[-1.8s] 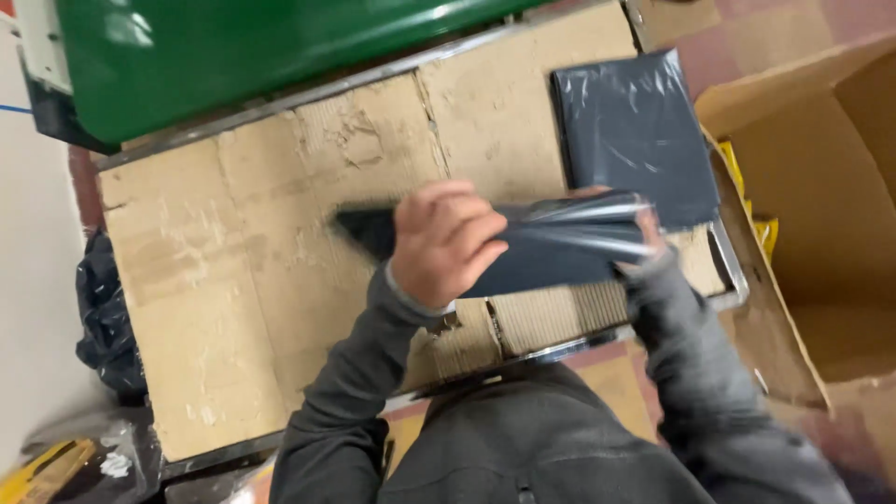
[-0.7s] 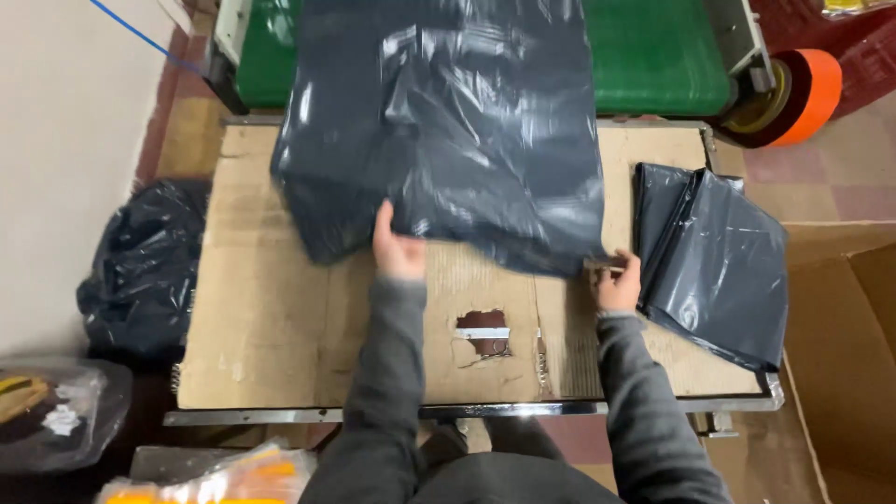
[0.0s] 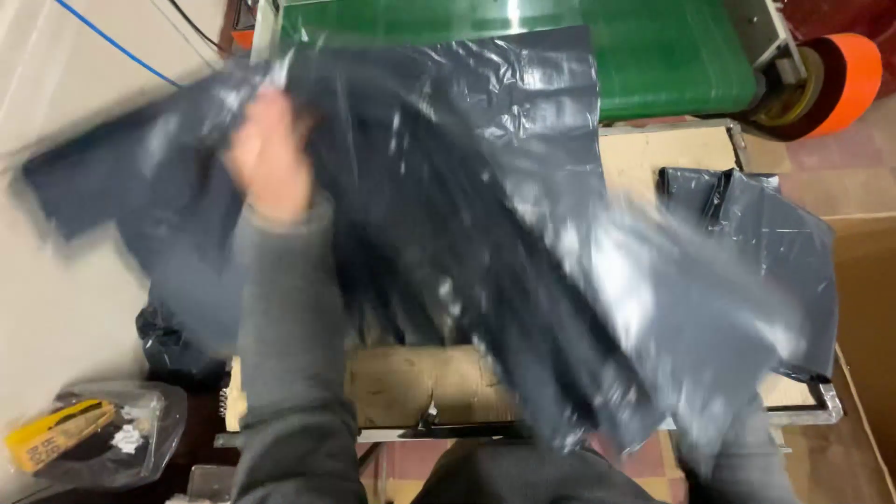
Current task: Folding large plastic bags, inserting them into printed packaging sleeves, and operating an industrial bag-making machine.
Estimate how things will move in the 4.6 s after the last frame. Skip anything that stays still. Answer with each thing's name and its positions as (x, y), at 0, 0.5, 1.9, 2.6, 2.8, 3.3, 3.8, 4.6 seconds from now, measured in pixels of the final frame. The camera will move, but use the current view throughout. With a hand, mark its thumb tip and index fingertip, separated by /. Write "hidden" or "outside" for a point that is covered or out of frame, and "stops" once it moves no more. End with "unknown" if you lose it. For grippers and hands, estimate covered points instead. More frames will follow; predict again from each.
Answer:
black plastic bag: (434, 224) (462, 160) (479, 242) (485, 271) (493, 275) (480, 265) (463, 286) (483, 314)
left hand: (300, 111)/(290, 72) (302, 271)/(294, 273) (407, 168)/(416, 165) (414, 210)/(409, 177) (380, 211)/(371, 181) (314, 275)/(313, 267) (474, 281)/(467, 250) (428, 413)/(418, 402)
right hand: (653, 260)/(653, 258) (619, 270)/(625, 264) (592, 135)/(593, 125) (542, 205)/(549, 173) (582, 208)/(585, 178) (659, 272)/(655, 267) (469, 283)/(479, 251) (454, 406)/(450, 375)

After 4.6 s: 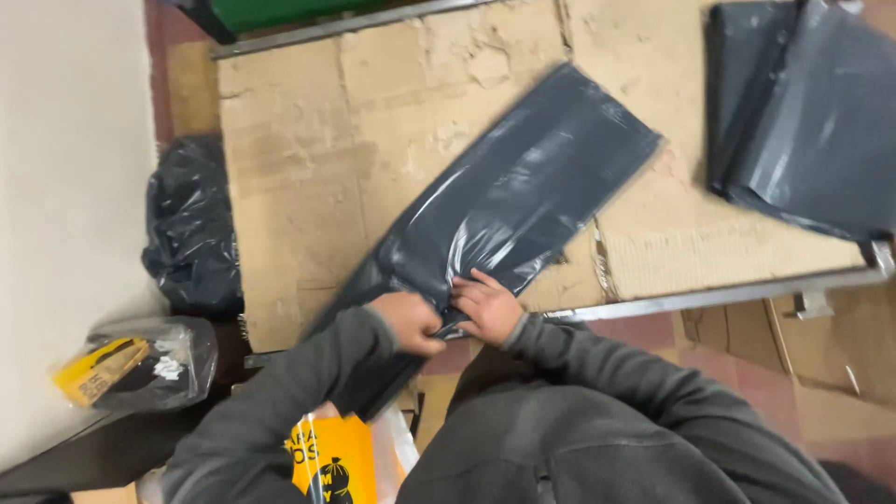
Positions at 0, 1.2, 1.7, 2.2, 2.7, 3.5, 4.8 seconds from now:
black plastic bag: (483, 231) (525, 240) (547, 242) (568, 245) (590, 247) (576, 230) (574, 241)
yellow printed packaging sleeve: hidden outside (265, 466) (281, 442) (311, 186) (357, 153) (378, 159)
left hand: (436, 337)/(425, 327) (417, 345)/(402, 337) (349, 453)/(346, 453) (265, 466)/(260, 466) (407, 193)/(405, 182) (426, 208)/(427, 208) (422, 212)/(416, 183)
right hand: (462, 326)/(454, 297) (613, 149)/(613, 146) unknown

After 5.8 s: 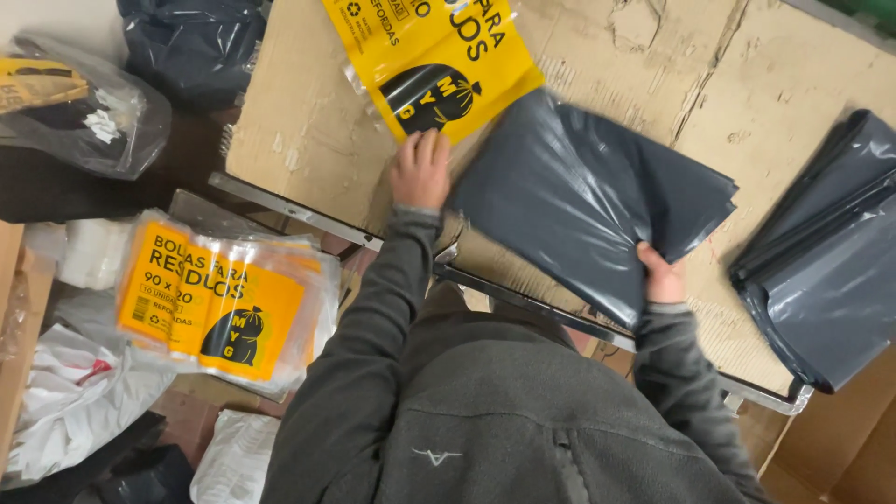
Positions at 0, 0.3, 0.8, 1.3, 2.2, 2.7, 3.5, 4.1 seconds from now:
black plastic bag: (588, 203) (511, 209) (463, 220) (447, 236) (650, 469) outside outside hidden
yellow printed packaging sleeve: (427, 49) (424, 38) (406, 26) (431, 138) (761, 329) outside outside hidden
black plastic bag: hidden hidden (569, 23) (569, 23) (569, 23) (569, 23) (585, 62) (595, 88)
left hand: (442, 159)/(441, 139) (383, 145)/(371, 131) (361, 167)/(353, 131) (362, 197)/(363, 168) (563, 382)/(584, 360) outside outside (601, 398)/(600, 386)
right hand: (639, 247)/(651, 222) (559, 299)/(572, 282) (531, 110)/(533, 117) (532, 189)/(528, 193) (779, 445)/(771, 424) outside outside (753, 274)/(804, 265)

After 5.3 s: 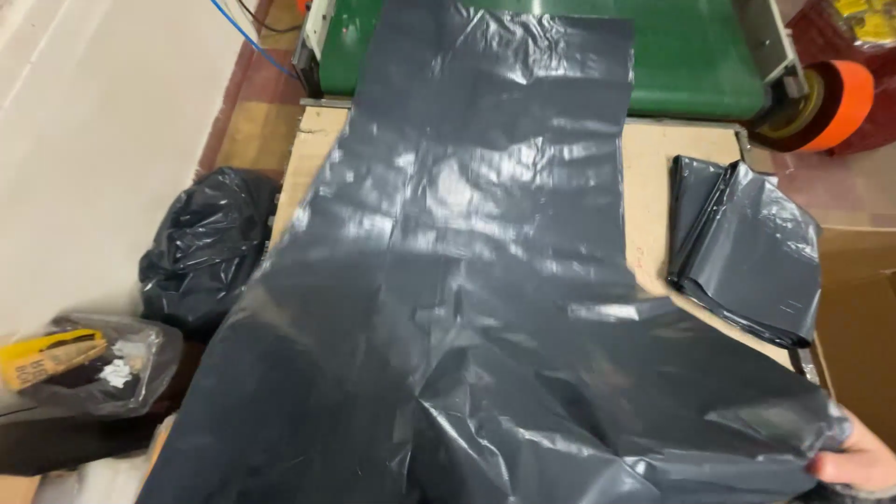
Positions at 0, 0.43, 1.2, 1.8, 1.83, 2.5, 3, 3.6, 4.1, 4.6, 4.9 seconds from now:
black plastic bag: (469, 280) (481, 174) (478, 255) (475, 257) (475, 257) (483, 258) (505, 253) (499, 302) (497, 261) (489, 259) (482, 269)
right hand: (800, 449)/(768, 412) (680, 194)/(667, 182) (637, 349)/(655, 327) (536, 226)/(547, 202) (515, 228)/(520, 202) (596, 155)/(621, 152) (624, 160)/(623, 152) (656, 239)/(646, 235) (645, 200)/(642, 193) (586, 317)/(588, 277) (476, 246)/(490, 215)

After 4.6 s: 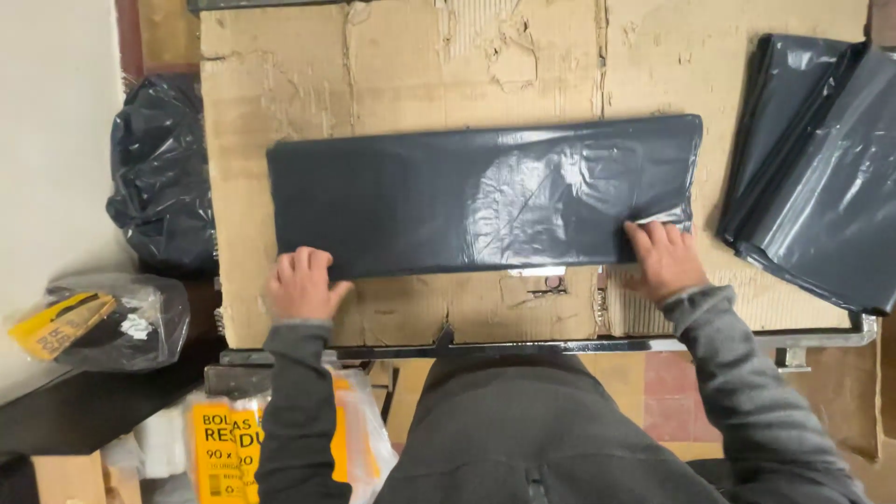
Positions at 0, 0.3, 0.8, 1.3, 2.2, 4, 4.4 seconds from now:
black plastic bag: (483, 199) (475, 210) (494, 190) (556, 277) (570, 275) (295, 310) (295, 310)
left hand: (348, 277)/(329, 250) (471, 200)/(458, 152) (373, 278)/(365, 233) (489, 295)/(487, 290) (491, 244)/(476, 238) (265, 495)/(266, 489) (258, 391)/(259, 390)
right hand: (613, 272)/(619, 217) (461, 202)/(475, 151) (456, 270)/(461, 207) (495, 338)/(492, 323) (634, 234)/(655, 199) unknown

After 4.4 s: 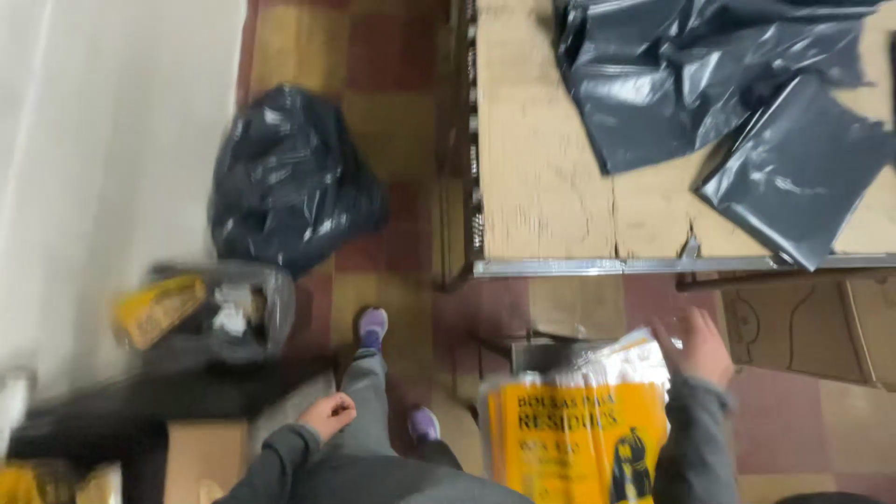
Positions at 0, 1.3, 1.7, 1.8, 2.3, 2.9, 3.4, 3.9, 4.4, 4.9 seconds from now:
left hand: (354, 411)/(352, 413) outside outside outside outside outside outside outside stops

